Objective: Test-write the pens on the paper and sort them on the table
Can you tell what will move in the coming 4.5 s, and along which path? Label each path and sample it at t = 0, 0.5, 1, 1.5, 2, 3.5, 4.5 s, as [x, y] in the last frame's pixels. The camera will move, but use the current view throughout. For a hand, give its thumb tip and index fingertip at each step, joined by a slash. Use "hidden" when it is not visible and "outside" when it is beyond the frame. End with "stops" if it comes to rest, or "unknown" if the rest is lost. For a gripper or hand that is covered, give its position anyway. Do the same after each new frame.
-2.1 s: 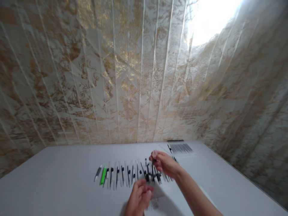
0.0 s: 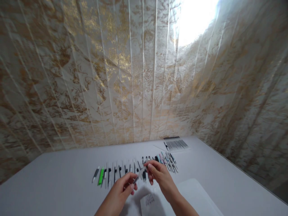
clear gel pen with black end: [140, 175] [141, 174] [141, 177] [142, 180] [141, 182] [141, 179] [145, 174]
left hand: [136, 186]/[139, 181] [135, 187]/[139, 181] [132, 186]/[138, 182] [134, 189]/[139, 188] [132, 190]/[137, 191] [133, 187]/[138, 183] [142, 187]/[142, 182]
right hand: [148, 164]/[145, 166] [147, 166]/[149, 166] [147, 174]/[147, 172] [148, 179]/[148, 178] [148, 181]/[147, 180] [146, 173]/[148, 178] [147, 166]/[151, 175]

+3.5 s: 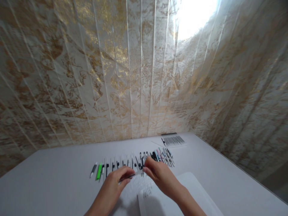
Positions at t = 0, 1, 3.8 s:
clear gel pen with black end: [139, 173] [142, 168] [169, 180]
left hand: [130, 181]/[135, 177] [140, 181]/[140, 176] [141, 214]/[141, 185]
right hand: [143, 168]/[146, 173] [144, 161]/[148, 170] [155, 180]/[154, 182]

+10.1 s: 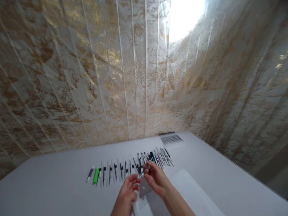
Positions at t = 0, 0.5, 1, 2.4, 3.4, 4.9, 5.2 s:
frosted gel pen with black end: [147, 169] [136, 177] [135, 180] [130, 177] [134, 178] [134, 184] [136, 184]
left hand: [136, 195]/[136, 177] [132, 192]/[126, 162] [134, 183]/[128, 162] [133, 176]/[129, 186] [130, 186]/[129, 192] [131, 189]/[132, 196] [131, 189]/[132, 196]
right hand: [148, 162]/[147, 164] [140, 171]/[138, 176] [136, 178]/[132, 181] [142, 169]/[141, 164] [139, 179]/[138, 176] [136, 180]/[139, 183] [138, 174]/[144, 188]

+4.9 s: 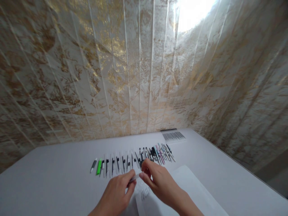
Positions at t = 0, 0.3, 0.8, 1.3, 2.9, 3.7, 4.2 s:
frosted gel pen with black end: [137, 176] [138, 176] [137, 177] [138, 176] [164, 188] [169, 184] [159, 188]
left hand: [134, 181]/[134, 187] [134, 181]/[135, 187] [134, 181]/[134, 187] [134, 181]/[136, 186] [142, 215]/outside [142, 212]/[144, 213] [137, 187]/[136, 186]
right hand: [139, 172]/[142, 176] [141, 167]/[146, 181] [141, 170]/[144, 178] [141, 168]/[146, 182] [153, 192]/[154, 197] [154, 185]/[156, 189] [146, 189]/[147, 191]

